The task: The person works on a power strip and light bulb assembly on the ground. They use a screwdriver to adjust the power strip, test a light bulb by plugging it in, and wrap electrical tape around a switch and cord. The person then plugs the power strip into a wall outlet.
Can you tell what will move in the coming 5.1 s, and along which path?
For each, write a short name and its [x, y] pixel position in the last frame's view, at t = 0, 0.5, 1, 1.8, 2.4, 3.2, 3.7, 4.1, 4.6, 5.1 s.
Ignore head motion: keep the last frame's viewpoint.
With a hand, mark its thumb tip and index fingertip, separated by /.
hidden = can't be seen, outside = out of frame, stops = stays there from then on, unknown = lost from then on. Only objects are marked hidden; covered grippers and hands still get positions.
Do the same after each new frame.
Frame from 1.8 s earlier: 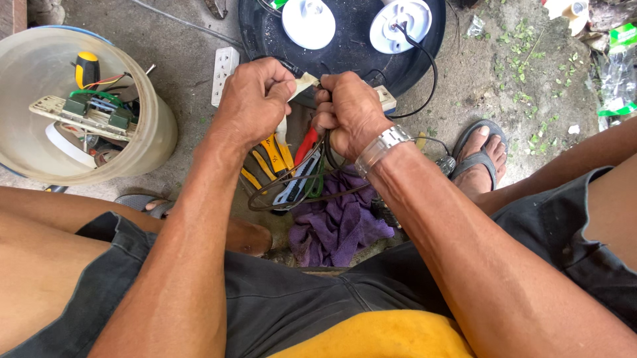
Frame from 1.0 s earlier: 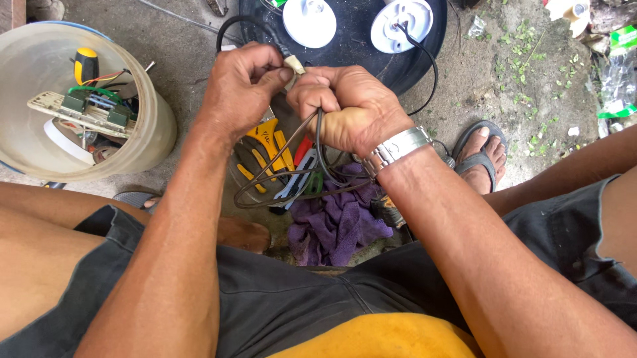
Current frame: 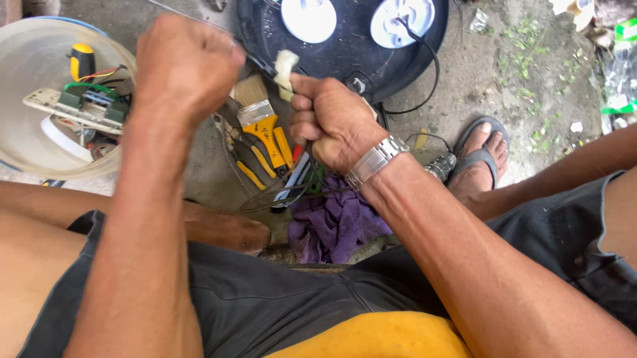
black power cord with plug: [308, 151] [310, 164] [312, 159] [339, 105] [346, 106] [336, 119] [323, 128] [315, 135] [311, 154] [310, 151]
strip of off-white tape: [286, 72] [289, 72] [285, 54] [292, 47] [272, 40] [301, 30] [287, 44] [283, 46] [281, 69] [280, 86]
left hand: [234, 46]/[241, 51] [289, 21]/[285, 29] [277, 4]/[275, 7] [243, 53]/[259, 64] [251, 58]/[254, 55] [297, 34]/[303, 37] [280, 52]/[280, 44] [283, 51]/[287, 40] [280, 78]/[288, 44] [228, 21]/[234, 35]
right hand: [293, 78]/[297, 86] [298, 96]/[287, 89] [310, 90]/[297, 89] [344, 16]/[345, 37] [354, 11]/[363, 38] [321, 13]/[332, 46] [311, 48]/[316, 64] [294, 53]/[301, 64] [291, 72]/[265, 67] [289, 87]/[272, 92]

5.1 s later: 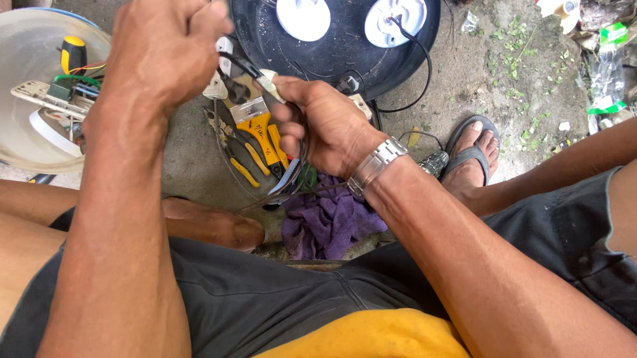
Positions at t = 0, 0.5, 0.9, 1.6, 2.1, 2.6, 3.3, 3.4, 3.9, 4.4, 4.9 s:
black power cord with plug: [303, 149] [302, 162] [306, 162] [315, 142] [323, 130] [334, 133] [323, 136] [322, 137] [306, 150] [302, 156] [305, 167]
strip of off-white tape: [271, 84] [265, 70] [260, 52] [267, 54] [271, 48] [258, 61] [278, 56] [271, 70] [264, 50] [271, 64] [289, 70]
left hand: [218, 17]/[224, 31] [257, 13]/[257, 55] [262, 19]/[259, 17] [251, 47]/[251, 53] [251, 55]/[258, 62] [234, 82]/[242, 74] [272, 43]/[291, 55] [271, 47]/[282, 58] [266, 56]/[270, 54] [270, 78]/[283, 48] [234, 47]/[242, 57]
right hand: [280, 84]/[264, 89] [270, 91]/[257, 79] [275, 90]/[261, 78] [302, 70]/[297, 82] [316, 39]/[317, 62] [312, 34]/[327, 66] [289, 32]/[298, 71] [291, 29]/[302, 69] [281, 47]/[276, 77] [278, 65]/[266, 80] [286, 87]/[279, 103]

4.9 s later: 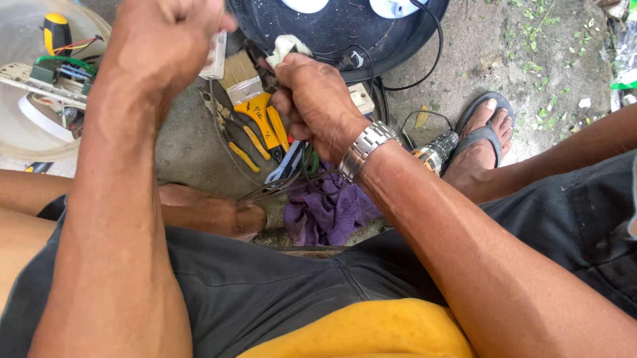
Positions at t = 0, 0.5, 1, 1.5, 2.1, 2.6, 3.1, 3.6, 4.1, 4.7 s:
black power cord with plug: [305, 151] [303, 160] [310, 147] [319, 133] [319, 128] [317, 115] [298, 131] [300, 145] [310, 150] [311, 153]
strip of off-white tape: [286, 48] [275, 47] [263, 32] [278, 44] [273, 51] [283, 33] [273, 48] [270, 57] [285, 39] [273, 33]
left hand: [227, 24]/[236, 35] [278, 23]/[264, 45] [263, 27]/[271, 22] [238, 0]/[267, 44] [244, 44]/[251, 53] [256, 42]/[266, 46] [282, 61]/[283, 52] [268, 68]/[279, 68] outside/[245, 27] outside/[251, 9]
right hand: [283, 67]/[277, 84] [266, 82]/[255, 84] [288, 71]/[272, 66] [309, 55]/[295, 50] [304, 32]/[302, 59] [315, 27]/[313, 35] [280, 56]/[276, 53] [274, 65]/[265, 64] [285, 66]/[276, 59] [286, 71]/[276, 63]

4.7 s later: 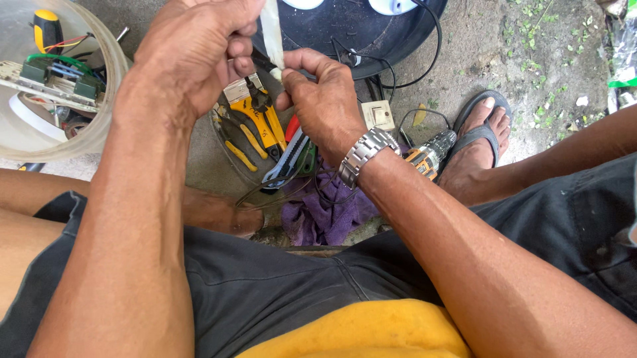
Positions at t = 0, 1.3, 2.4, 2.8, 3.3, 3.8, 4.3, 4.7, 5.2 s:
black power cord with plug: [311, 154] [314, 132] [305, 144] [307, 154] [305, 155] [304, 156] [305, 156] [311, 148] [306, 135]
strip of off-white tape: [272, 35] [272, 53] [274, 26] [280, 38] [251, 55] [266, 55] [261, 65] [274, 69] [279, 59]
left hand: outside/[249, 10] [250, 71]/[252, 72] [258, 87]/[264, 98] [250, 9]/[258, 33] [250, 8]/[251, 30] [243, 2]/[257, 45] [242, 18]/[253, 54] [250, 60]/[249, 51] [273, 71]/[279, 81]
right hand: [284, 73]/[275, 64] [300, 46]/[298, 57] [273, 51]/[263, 47] [277, 71]/[266, 67] [280, 82]/[268, 80] [283, 84]/[272, 78] [290, 81]/[277, 78] [299, 73]/[289, 85] [296, 58]/[289, 70]

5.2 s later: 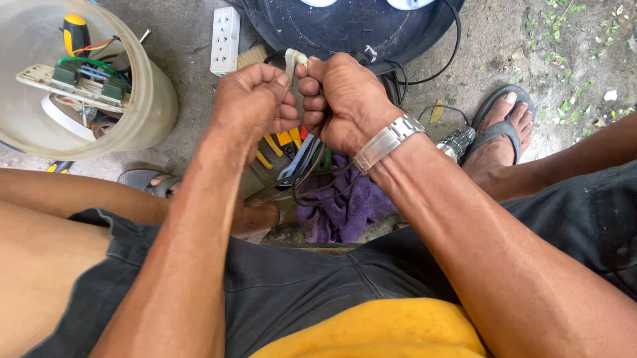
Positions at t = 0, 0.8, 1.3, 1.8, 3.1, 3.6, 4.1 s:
black power cord with plug: [318, 137] [314, 149] [317, 154] [322, 147] [320, 135] [310, 142] [292, 110]
strip of off-white tape: [293, 62] [278, 49] [278, 68] [287, 56] [292, 38] [271, 45] [252, 42]
left hand: [287, 74]/[292, 83] [253, 59]/[269, 66] [274, 24]/[281, 51] [274, 34]/[275, 54] [251, 52]/[274, 68] [244, 22]/[285, 25] [219, 20]/[252, 11]
right hand: [309, 61]/[302, 73] [289, 65]/[275, 54] [292, 72]/[277, 70] [302, 61]/[284, 54] [303, 42]/[302, 58] [285, 52]/[283, 70] [301, 25]/[265, 83]

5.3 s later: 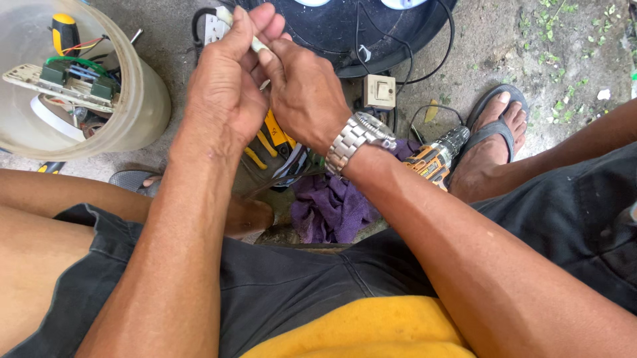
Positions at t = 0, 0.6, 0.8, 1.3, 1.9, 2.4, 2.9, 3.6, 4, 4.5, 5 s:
black power cord with plug: [267, 82] [267, 87] [267, 92] [270, 91] [274, 89] [268, 87] [262, 91] [260, 93] [261, 85] [288, 116] [289, 116]
strip of off-white tape: [245, 33] [249, 63] [260, 82] [262, 76] [265, 76] [255, 74] [253, 79] [249, 78] [240, 68] [258, 94] [256, 89]
left hand: [238, 12]/[267, 12] [260, 54]/[279, 61] [244, 56]/[274, 68] [245, 58]/[260, 54] [248, 65]/[263, 56] [262, 60]/[269, 59] [231, 53]/[261, 58] [222, 44]/[247, 44] [214, 43]/[231, 32] [235, 63]/[243, 65] [234, 56]/[246, 60]
right hand: [262, 49]/[261, 43] [272, 79]/[279, 83] [273, 89]/[277, 95] [276, 83]/[275, 94] [273, 73]/[269, 101] [265, 88]/[266, 111] [264, 90]/[263, 108] [262, 91]/[259, 108] [268, 83]/[265, 100] [366, 20]/[376, 48] [327, 73]/[340, 69]

